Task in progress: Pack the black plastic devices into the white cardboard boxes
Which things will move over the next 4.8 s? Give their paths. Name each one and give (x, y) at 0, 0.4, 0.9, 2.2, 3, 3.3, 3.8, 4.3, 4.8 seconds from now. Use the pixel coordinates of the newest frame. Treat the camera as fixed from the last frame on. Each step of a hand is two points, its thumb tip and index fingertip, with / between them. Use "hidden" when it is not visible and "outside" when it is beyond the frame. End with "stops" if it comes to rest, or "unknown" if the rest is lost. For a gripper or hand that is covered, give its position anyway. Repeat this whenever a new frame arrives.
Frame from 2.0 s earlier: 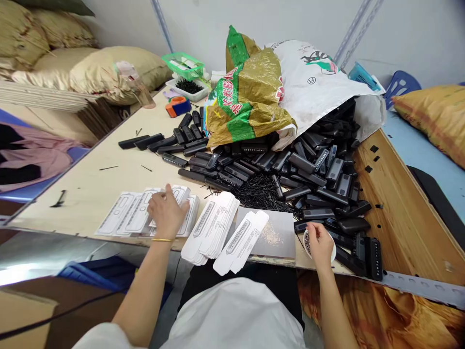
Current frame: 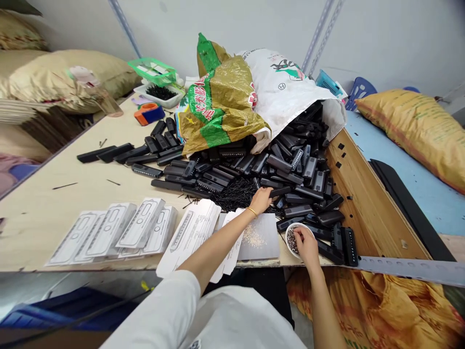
black plastic device: (279, 192) (250, 203) (236, 217) (242, 217) (261, 212) stops
white printed cardboard box: (227, 246) (227, 246) (227, 246) (227, 246) (226, 239) (222, 244) (229, 246) (233, 256) (229, 261)
left hand: (269, 199)/(274, 192) (251, 216)/(249, 206) (241, 212)/(240, 211) (250, 221)/(243, 210) (233, 239)/(234, 218) (234, 236)/(230, 213) (242, 225)/(242, 210) (249, 226)/(235, 211) (250, 233)/(237, 208)
right hand: (295, 232)/(293, 234) (276, 225)/(277, 225) (261, 228)/(261, 229) (268, 237)/(271, 231) (245, 225)/(243, 219) (242, 220)/(244, 220) (251, 212)/(250, 210) (249, 216)/(249, 218) (251, 223)/(245, 224)

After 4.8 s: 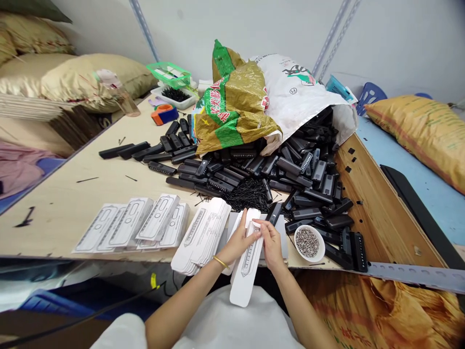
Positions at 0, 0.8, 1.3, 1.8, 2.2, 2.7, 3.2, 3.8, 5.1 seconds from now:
black plastic device: (274, 213) (274, 213) (289, 212) (245, 214) (253, 216) (265, 218) hidden hidden hidden
white printed cardboard box: (247, 255) (265, 238) (249, 223) (245, 219) (249, 218) (265, 219) (277, 229) (281, 235) (128, 220)
left hand: (262, 231)/(248, 207) (267, 245)/(266, 216) (253, 232)/(247, 219) (250, 221)/(243, 205) (252, 226)/(251, 210) (272, 228)/(262, 205) (281, 240)/(277, 219) (283, 244)/(278, 223) (164, 206)/(144, 199)
right hand: (263, 222)/(256, 222) (275, 213)/(269, 210) (285, 212)/(289, 206) (269, 208)/(270, 210) (279, 205)/(276, 209) (284, 214)/(284, 206) (278, 225)/(277, 224) (282, 239)/(286, 223) (309, 228)/(308, 226)

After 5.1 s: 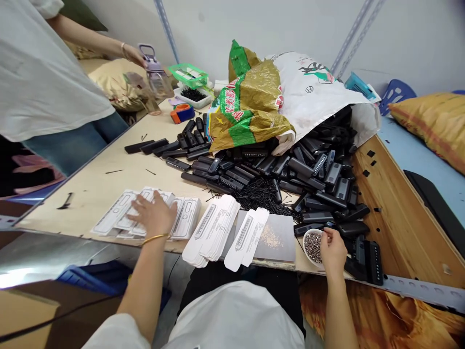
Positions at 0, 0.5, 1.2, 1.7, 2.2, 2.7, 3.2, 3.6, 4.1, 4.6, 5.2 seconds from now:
black plastic device: (277, 190) (278, 188) (271, 197) (268, 217) (283, 232) (284, 204) stops
white printed cardboard box: (242, 238) (242, 238) (242, 238) (242, 238) (242, 238) (254, 228) (248, 237) (254, 251) (257, 255) (254, 255) (253, 257)
left hand: (179, 200)/(162, 192) (283, 196)/(287, 202) (264, 189)/(267, 189) (263, 208)/(265, 209) (281, 238)/(279, 225) (260, 235)/(260, 213) (258, 235)/(257, 217) (260, 230)/(261, 214) (268, 225)/(257, 215) (269, 229)/(255, 206) (268, 230)/(254, 209)
right hand: (320, 233)/(319, 231) (316, 240)/(315, 242) (295, 228)/(293, 228) (288, 228)/(285, 229) (305, 236)/(304, 233) (268, 223)/(265, 220) (264, 218)/(266, 220) (271, 217)/(271, 215) (272, 218)/(272, 221) (271, 221)/(267, 219) (271, 226)/(263, 222)

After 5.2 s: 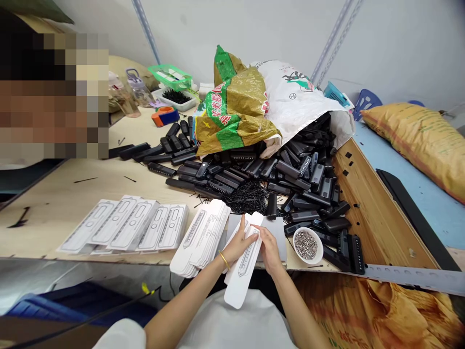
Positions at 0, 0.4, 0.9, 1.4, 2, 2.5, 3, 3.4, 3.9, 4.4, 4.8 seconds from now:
black plastic device: (272, 206) (272, 206) (273, 204) (268, 222) (254, 213) (256, 211) (260, 212) (254, 215) hidden hidden hidden
white printed cardboard box: (245, 260) (248, 256) (252, 225) (249, 233) (250, 230) (253, 221) (256, 221) (254, 221) (252, 221) (232, 213) (162, 213)
left hand: (259, 231)/(244, 212) (252, 226)/(245, 210) (253, 237)/(247, 216) (247, 245)/(251, 224) (252, 239)/(251, 217) (259, 228)/(252, 206) (258, 230)/(252, 208) (257, 230)/(250, 210) (259, 230)/(250, 207) (236, 221)/(228, 205) (194, 200)/(189, 192)
right hand: (261, 228)/(254, 224) (262, 229)/(263, 223) (271, 212)/(275, 203) (279, 221)/(271, 213) (261, 213)/(254, 209) (274, 198)/(277, 200) (265, 218)/(258, 217) (259, 220)/(256, 216) (257, 219)/(253, 218) (268, 224)/(264, 216) (299, 230)/(298, 233)

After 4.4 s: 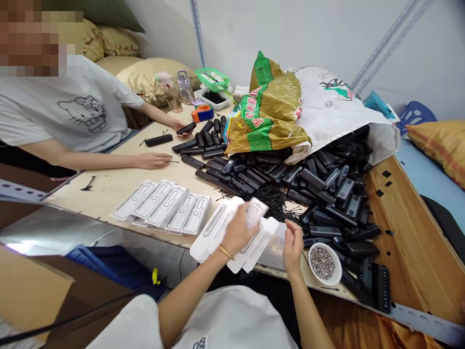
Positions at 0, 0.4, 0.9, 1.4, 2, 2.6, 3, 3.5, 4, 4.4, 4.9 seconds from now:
white printed cardboard box: (254, 214) (191, 202) (189, 206) stops
black plastic device: hidden hidden (275, 174) (280, 184) (275, 220) (276, 223) (282, 223) (294, 231) (294, 220) stops
white printed cardboard box: (251, 247) (251, 247) (251, 247) (251, 247) (251, 247) (251, 247) (251, 247) (251, 247) (258, 241) (273, 255) (276, 259)
left hand: (255, 223)/(249, 205) (219, 195)/(216, 187) (282, 181)/(281, 172) (278, 196)/(278, 190) (273, 215)/(275, 216) (274, 218)/(277, 219) (280, 223)/(278, 219) (290, 240)/(289, 227) (253, 243)/(255, 227) (274, 246)/(283, 247) (282, 240)/(275, 221)
right hand: (286, 232)/(283, 224) (317, 246)/(315, 249) (319, 250)/(318, 254) (305, 238)/(304, 237) (287, 236)/(284, 236) (290, 239)/(286, 239) (291, 242)/(287, 242) (308, 237)/(304, 239) (269, 232)/(271, 230) (289, 228)/(291, 231) (280, 227)/(277, 230)

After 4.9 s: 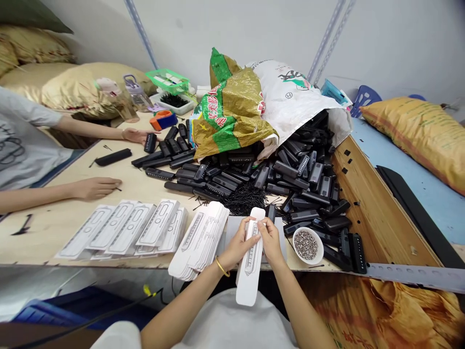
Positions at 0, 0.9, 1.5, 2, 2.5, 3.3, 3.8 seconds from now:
black plastic device: (271, 212) (271, 212) (269, 221) (269, 228) (249, 226) (253, 221) hidden
white printed cardboard box: (251, 256) (255, 247) (247, 217) (246, 235) (249, 228) (253, 222) (248, 227)
left hand: (261, 234)/(255, 217) (256, 227)/(253, 209) (248, 231)/(243, 212) (242, 247)/(250, 224) (252, 241)/(251, 217) (259, 232)/(253, 211) (258, 234)/(247, 210)
right hand: (259, 222)/(257, 225) (270, 220)/(268, 216) (264, 226)/(268, 215) (278, 231)/(272, 226) (265, 200)/(262, 205) (265, 217)/(264, 214) (255, 221)/(251, 220)

